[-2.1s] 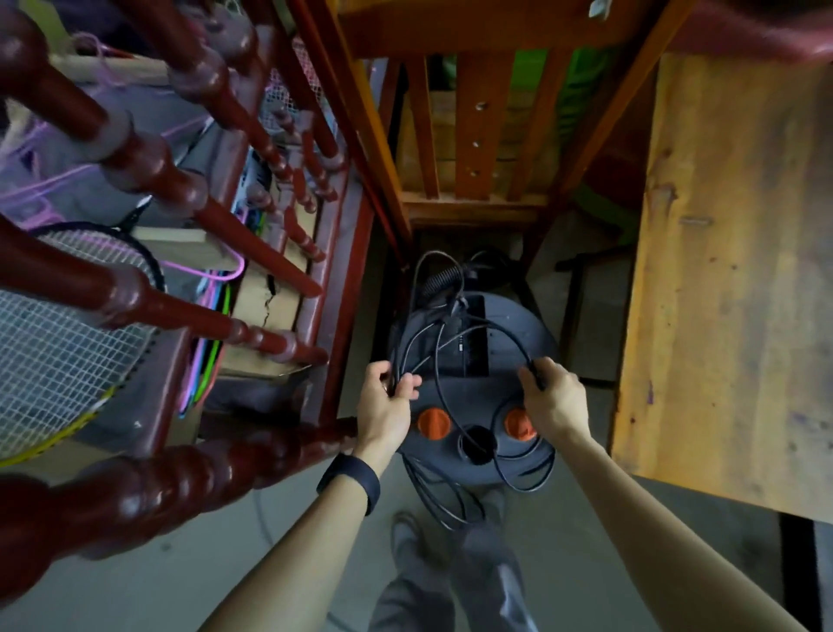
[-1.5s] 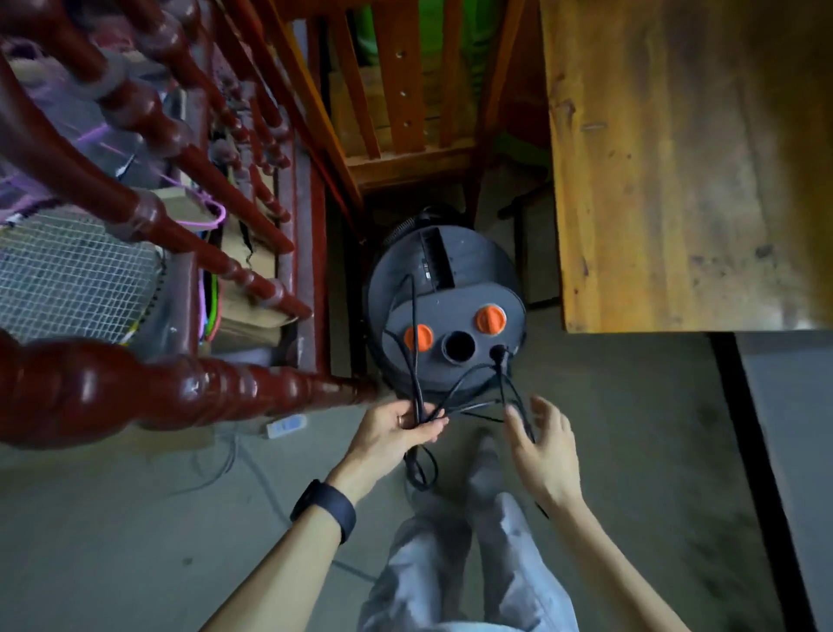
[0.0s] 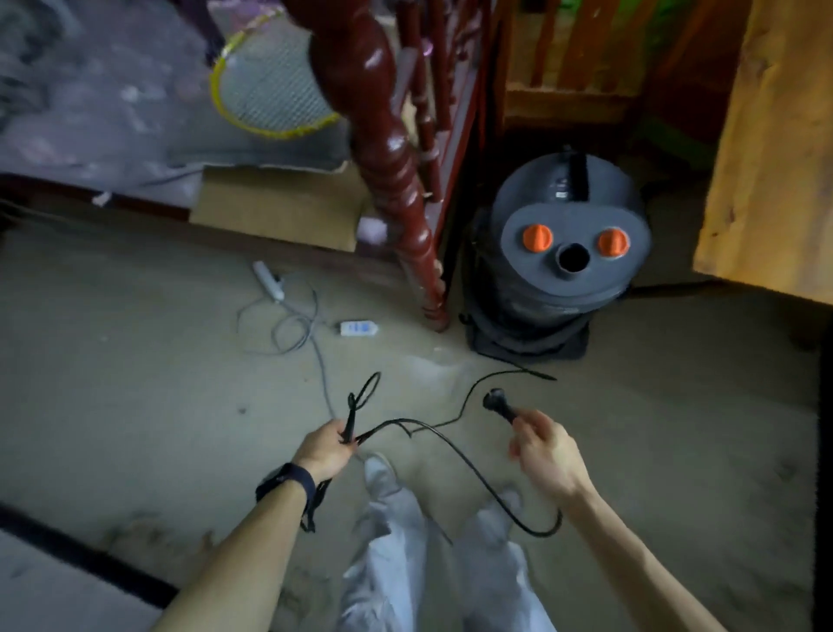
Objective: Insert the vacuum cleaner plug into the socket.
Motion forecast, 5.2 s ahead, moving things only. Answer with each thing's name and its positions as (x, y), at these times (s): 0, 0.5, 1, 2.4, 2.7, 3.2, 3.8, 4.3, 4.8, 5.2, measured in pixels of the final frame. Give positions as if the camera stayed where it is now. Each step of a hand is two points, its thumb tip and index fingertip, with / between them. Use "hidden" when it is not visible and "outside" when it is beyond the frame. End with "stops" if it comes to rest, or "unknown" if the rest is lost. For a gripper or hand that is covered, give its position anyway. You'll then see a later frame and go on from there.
black power cord with plug: (496, 403) (389, 339) (383, 325) (362, 351) (356, 346) (358, 351) (355, 356) (352, 360) (349, 358) (348, 349)
small white power strip with blue sockets: (358, 328) (358, 328) (358, 328) (345, 353) (345, 356) (351, 358) (351, 359) (348, 358) (345, 353) (346, 345)
left hand: (356, 444)/(351, 443) (324, 362)/(320, 363) (362, 330)/(364, 327) (334, 356)/(341, 337) (337, 358)/(341, 341) (341, 360)/(347, 341) (337, 360)/(338, 341) (337, 358)/(337, 340) (339, 358)/(335, 340) (337, 372)/(333, 348)
right hand: (521, 424)/(505, 429) (377, 347)/(380, 350) (378, 332)/(379, 332) (369, 349)/(369, 350) (363, 343)/(358, 346) (365, 345)/(361, 354) (358, 354)/(359, 354) (351, 355)/(355, 352) (353, 358)/(354, 351) (351, 346)/(352, 341)

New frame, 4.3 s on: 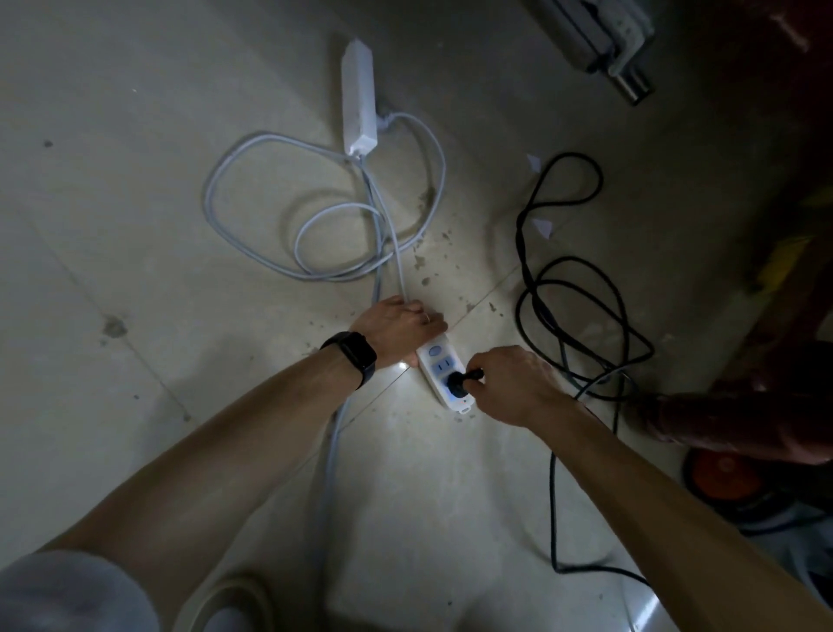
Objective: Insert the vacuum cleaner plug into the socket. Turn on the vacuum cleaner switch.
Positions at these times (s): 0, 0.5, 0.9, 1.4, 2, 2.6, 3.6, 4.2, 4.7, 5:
black power cord with plug: (458, 383) (453, 376) (458, 354) (730, 494) stops
small white power strip with blue sockets: (444, 370) (443, 354) (447, 337) (469, 315) (469, 315) hidden hidden hidden hidden hidden
left hand: (420, 352)/(441, 316) (422, 354)/(436, 311) (393, 376)/(414, 324) (414, 339)/(446, 272) unknown
right hand: (466, 374)/(471, 368) (466, 383)/(471, 366) (476, 354)/(476, 339) (494, 353)/(505, 312) unknown

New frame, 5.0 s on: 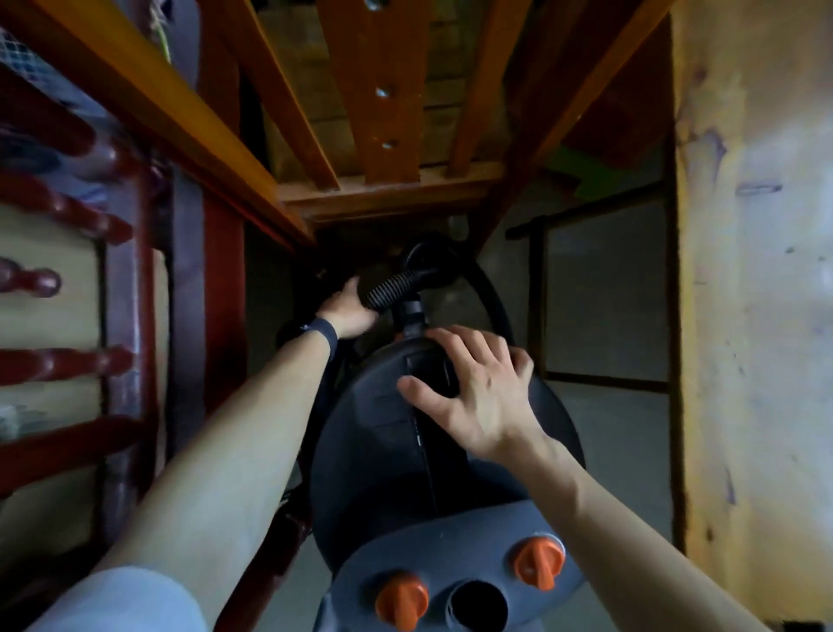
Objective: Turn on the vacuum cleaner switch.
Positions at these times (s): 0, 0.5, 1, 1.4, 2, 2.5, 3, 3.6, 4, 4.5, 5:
black vacuum hose with orange-collared nozzle: (385, 292) (372, 287) (315, 338) (334, 425) (528, 404) (525, 369) (616, 535) outside outside outside outside
left hand: (381, 314)/(359, 282) (375, 316)/(357, 295) (313, 420)/(294, 386) (344, 521)/(328, 472) (495, 536)/(495, 505) (462, 391)/(444, 355) (529, 459)/(541, 353) (537, 631)/(525, 505) outside/(517, 621) (553, 615)/(520, 596) (535, 616)/(532, 610)
right hand: (408, 379)/(425, 332) (409, 376)/(426, 333) (411, 375)/(448, 327) (466, 396)/(473, 392) (491, 386)/(499, 398) (480, 385)/(497, 389) outside outside outside outside outside

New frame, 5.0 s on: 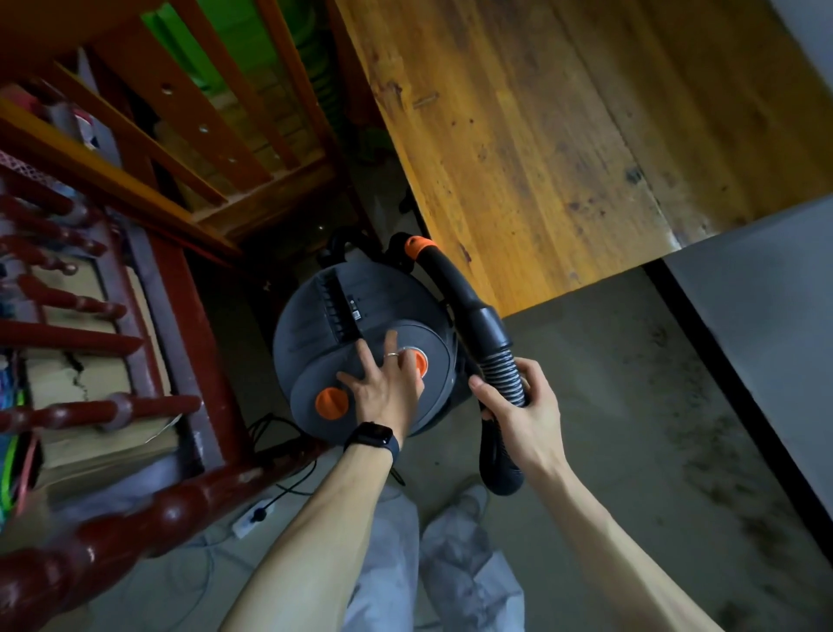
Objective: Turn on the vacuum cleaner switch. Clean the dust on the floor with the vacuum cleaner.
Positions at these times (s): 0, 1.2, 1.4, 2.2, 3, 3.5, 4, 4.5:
black vacuum hose with orange-collared nozzle: (469, 310) (420, 320) (416, 320) (447, 329) (500, 398) (730, 515) outside outside
left hand: (407, 379)/(399, 372) (342, 411)/(321, 411) (339, 428)/(325, 424) (352, 366)/(332, 379) (529, 311)/(508, 317) (826, 553)/(758, 468) outside outside
right hand: (471, 379)/(492, 369) (423, 397)/(446, 381) (419, 398)/(444, 381) (452, 419)/(473, 399) (525, 550)/(529, 501) outside/(818, 513) outside outside

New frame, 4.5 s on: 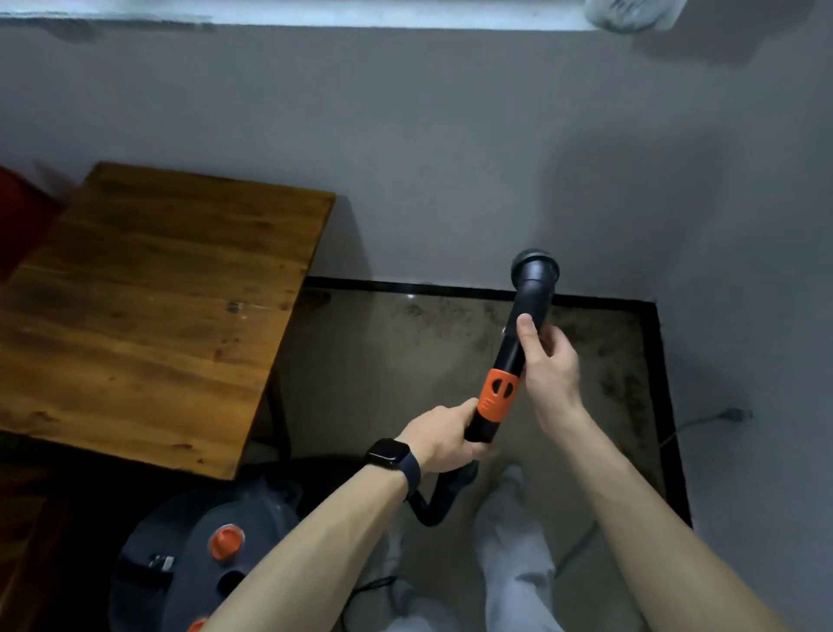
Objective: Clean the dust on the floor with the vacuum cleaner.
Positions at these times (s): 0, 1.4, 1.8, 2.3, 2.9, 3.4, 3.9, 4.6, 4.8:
black vacuum hose with orange-collared nozzle: (496, 397) (404, 336) (405, 333) (402, 328) (396, 328) (363, 324) (372, 335) (387, 335) (407, 334)
left hand: (492, 447)/(481, 422) (416, 366)/(411, 366) (409, 353)/(406, 350) (414, 349)/(409, 347) (408, 349)/(404, 342) (380, 340)/(377, 338) (389, 353)/(388, 353) (400, 357)/(398, 357) (415, 359)/(413, 361)
right hand: (519, 313)/(514, 326) (391, 326)/(396, 324) (397, 322)/(401, 315) (392, 315)/(396, 304) (389, 317)/(396, 308) (357, 326)/(358, 321) (364, 337)/(367, 330) (378, 333)/(380, 330) (397, 326)/(400, 328)

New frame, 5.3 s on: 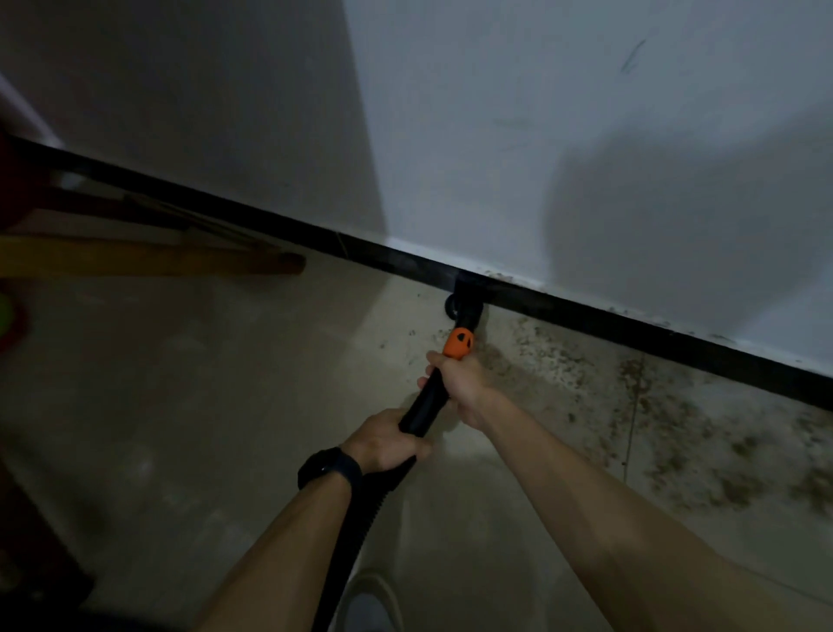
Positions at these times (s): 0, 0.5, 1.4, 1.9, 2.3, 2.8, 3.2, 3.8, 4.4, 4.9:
black vacuum hose with orange-collared nozzle: (439, 382) (392, 363) (431, 405) (392, 439) (498, 425) (449, 432) (387, 474) (487, 453) (521, 487) (488, 499)
left hand: (429, 455)/(425, 446) (393, 433)/(393, 428) (442, 487)/(433, 486) (401, 521)/(392, 520) (501, 500)/(489, 498) (453, 524)/(443, 519) (393, 576)/(382, 573) (487, 544)/(473, 539) (475, 402)/(466, 422) (479, 413)/(478, 423)
right hand: (429, 357)/(435, 363) (381, 333)/(385, 343) (419, 378)/(426, 381) (381, 403)/(396, 398) (487, 386)/(492, 400) (436, 402)/(443, 410) (371, 443)/(392, 433) (470, 417)/(488, 420) (500, 464)/(516, 452) (463, 538)/(475, 542)

